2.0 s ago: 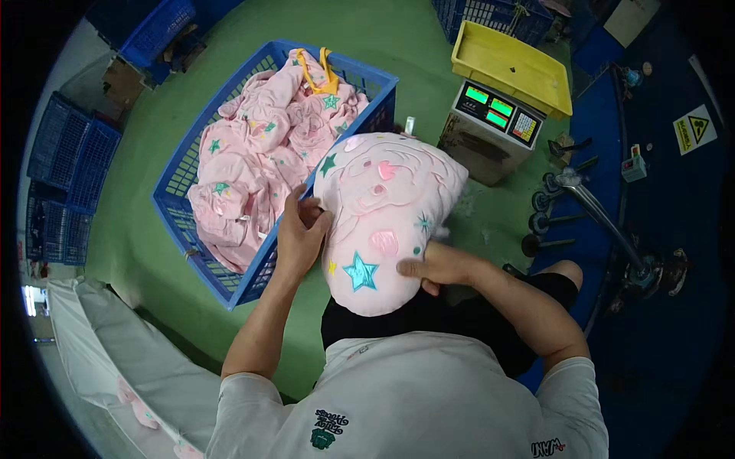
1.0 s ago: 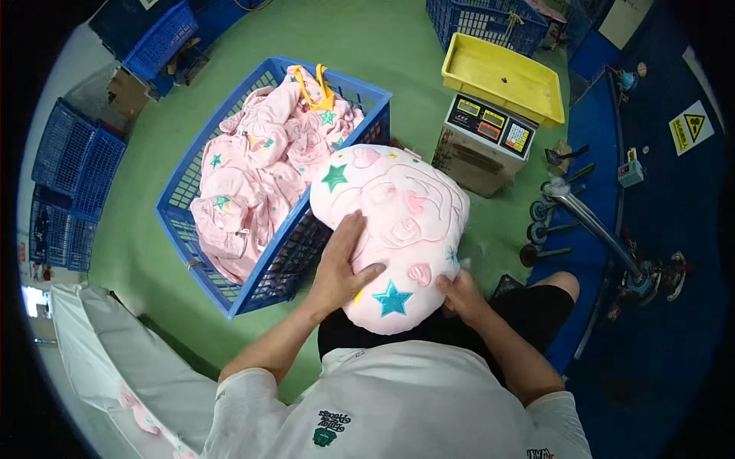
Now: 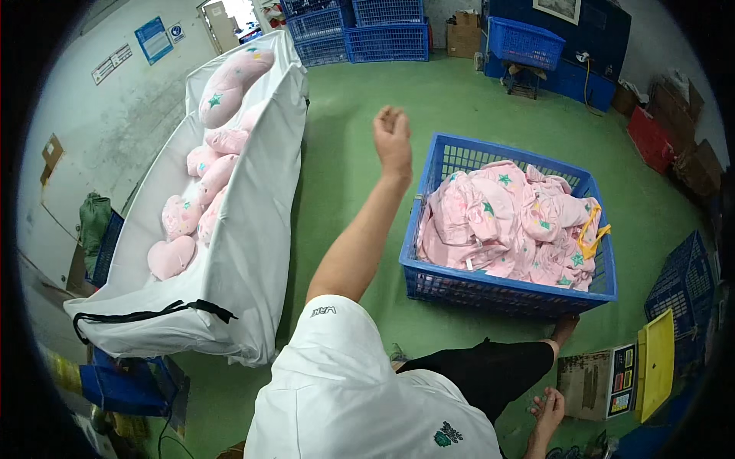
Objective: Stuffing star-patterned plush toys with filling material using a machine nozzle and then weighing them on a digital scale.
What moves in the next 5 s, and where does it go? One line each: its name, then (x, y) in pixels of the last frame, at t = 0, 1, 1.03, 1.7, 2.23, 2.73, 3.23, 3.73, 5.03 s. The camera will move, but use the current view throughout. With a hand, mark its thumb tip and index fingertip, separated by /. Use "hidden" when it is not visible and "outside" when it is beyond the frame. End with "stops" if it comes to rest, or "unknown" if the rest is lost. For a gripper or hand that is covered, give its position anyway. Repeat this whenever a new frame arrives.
pink star-patterned plush toy: (475, 209) (495, 213) (494, 213) (617, 312) (597, 418) (585, 411) (584, 407) (562, 421) (571, 438)
left hand: (401, 121)/(391, 114) (491, 232)/(494, 218) (487, 231)/(490, 217) (643, 272)/(643, 277) (617, 402)/(612, 408) (612, 401)/(610, 407) (616, 393)/(615, 399) (605, 411)/(602, 412) (570, 434)/(573, 434)
right hand: (557, 394)/(551, 391) (511, 437)/(503, 437) (511, 437)/(503, 437) (585, 388)/(589, 375) (578, 426)/(580, 419) (573, 433)/(584, 431) (562, 441)/(566, 439) (555, 449)/(545, 439) (577, 437)/(576, 429)

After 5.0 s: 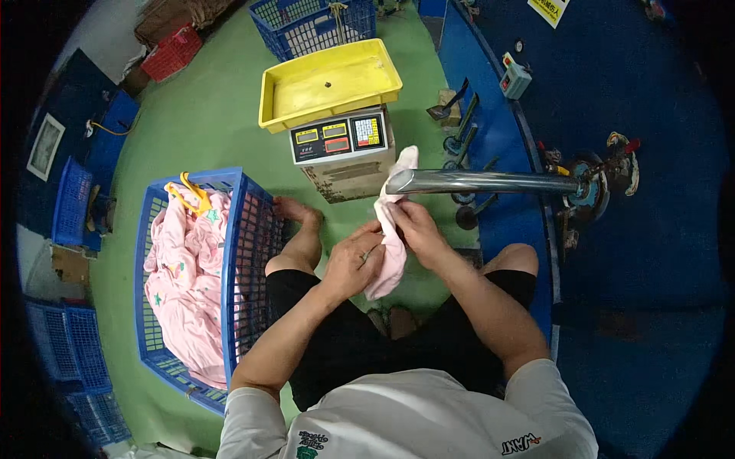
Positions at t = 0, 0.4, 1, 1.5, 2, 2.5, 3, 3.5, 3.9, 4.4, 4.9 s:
pink star-patterned plush toy: (390, 235) (391, 254) (390, 228) (381, 231) (375, 243) (409, 231) (461, 192) (439, 153) (442, 169) (434, 162) (427, 171)
left hand: (380, 246)/(384, 237) (371, 214)/(376, 219) (375, 196)/(378, 199) (396, 169)/(394, 178) (420, 163)/(414, 163) (434, 166)/(428, 164) (395, 227)/(392, 206) (381, 176)/(358, 141) (369, 187)/(337, 148) (353, 163)/(330, 132) (357, 188)/(330, 153)
right hand: (398, 211)/(387, 214) (389, 214)/(388, 217) (395, 199)/(386, 194) (413, 185)/(403, 183) (391, 216)/(389, 211) (441, 204)/(426, 199) (518, 158)/(533, 138) (531, 116)/(531, 126) (510, 125)/(516, 134) (508, 121)/(512, 126) (502, 120)/(506, 127)

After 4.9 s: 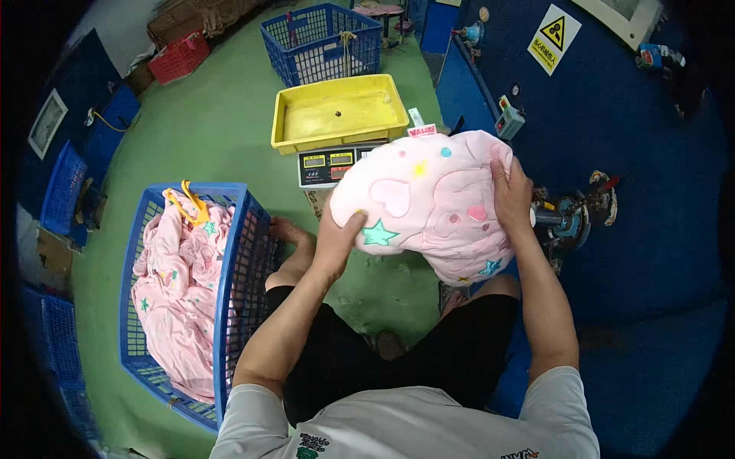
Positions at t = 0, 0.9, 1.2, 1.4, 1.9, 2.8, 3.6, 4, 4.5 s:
pink star-patterned plush toy: (431, 203) (417, 198) (413, 186) (415, 181) (429, 155) (404, 166) (416, 218) (408, 228) (412, 240)
left hand: (367, 215)/(343, 180) (362, 226)/(367, 212) (397, 223)/(383, 208) (397, 211)/(389, 202) (402, 155)/(402, 159) (375, 184)/(368, 171) (363, 252)/(350, 187) (382, 240)/(384, 175) (406, 302)/(399, 294)
right hand: (499, 160)/(501, 166) (486, 154)/(487, 165) (483, 152)/(486, 162) (482, 157)/(486, 165) (490, 153)/(491, 155) (482, 158)/(481, 168) (451, 199)/(469, 194) (414, 213)/(430, 190) (405, 226)/(430, 197)

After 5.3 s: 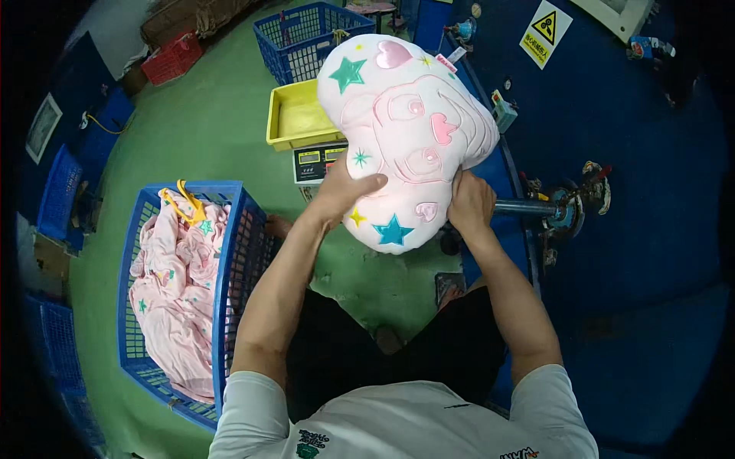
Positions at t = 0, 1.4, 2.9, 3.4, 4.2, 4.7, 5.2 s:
pink star-patterned plush toy: (405, 140) (328, 103) (322, 101) (322, 99) (334, 219) (373, 203) (416, 211)
left hand: (381, 185)/(371, 155) (338, 266)/(332, 260) (276, 135)/(259, 127) (290, 142)/(275, 141) (315, 244)/(336, 235) (379, 241)/(386, 234) (438, 262)/(433, 255)
right hand: (449, 172)/(459, 192) (401, 111)/(405, 113) (335, 110)/(341, 111) (328, 120)/(333, 118) (390, 249)/(390, 231) (462, 217)/(470, 217) (491, 227)/(495, 231)

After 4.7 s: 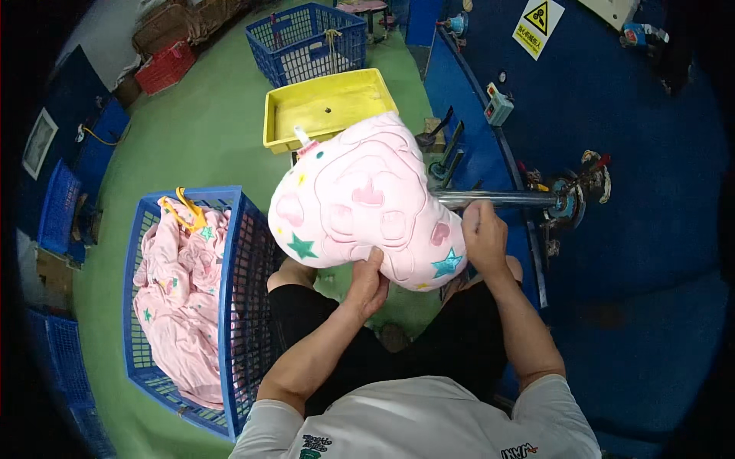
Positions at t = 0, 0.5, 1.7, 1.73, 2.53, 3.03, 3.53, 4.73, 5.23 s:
pink star-patterned plush toy: (367, 204) (412, 211) (370, 161) (361, 161) (324, 104) (324, 104) (309, 112) (276, 336) (277, 334)
left hand: (374, 243)/(382, 235) (436, 262)/(431, 254) (327, 203)/(322, 191) (316, 201)/(312, 189) (293, 194)/(304, 197) (320, 245)/(322, 245) (264, 142)/(272, 137) (275, 300)/(268, 270) (295, 294)/(277, 264)
right hand: (458, 215)/(466, 214) (489, 223)/(493, 227) (399, 237)/(398, 243) (397, 239)/(395, 245) (409, 192)/(426, 190) (403, 113)/(412, 114) (333, 108)/(337, 119) (315, 335)/(311, 335) (341, 308)/(336, 294)

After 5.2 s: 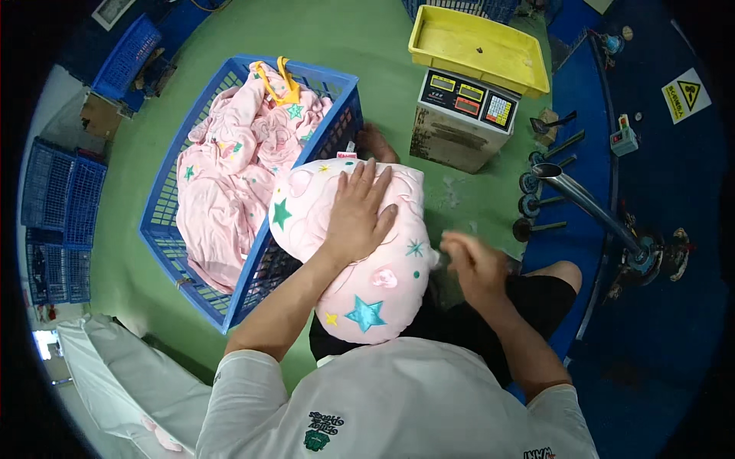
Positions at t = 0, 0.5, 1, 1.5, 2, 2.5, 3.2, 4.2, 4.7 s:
pink star-patterned plush toy: (358, 241) (366, 242) (360, 228) (315, 206) (96, 419) (142, 443) hidden hidden hidden
pink star-patterned plush toy: hidden hidden hidden hidden hidden (248, 222) (212, 182) (446, 185) (448, 182)
left hand: (394, 207)/(391, 167) (290, 211)/(300, 193) (331, 254)/(342, 241) (285, 236)/(289, 224) (114, 335)/(113, 331) (252, 215)/(243, 215) (171, 151)/(181, 145) (418, 97)/(442, 96) (417, 101)/(420, 101)
right hand: (450, 244)/(447, 227) (358, 234)/(363, 190) (343, 235)/(346, 193) (432, 243)/(423, 226) (443, 222)/(439, 226) (455, 253)/(454, 256) (410, 239)/(407, 223) (512, 208)/(508, 192) (500, 231)/(499, 214)

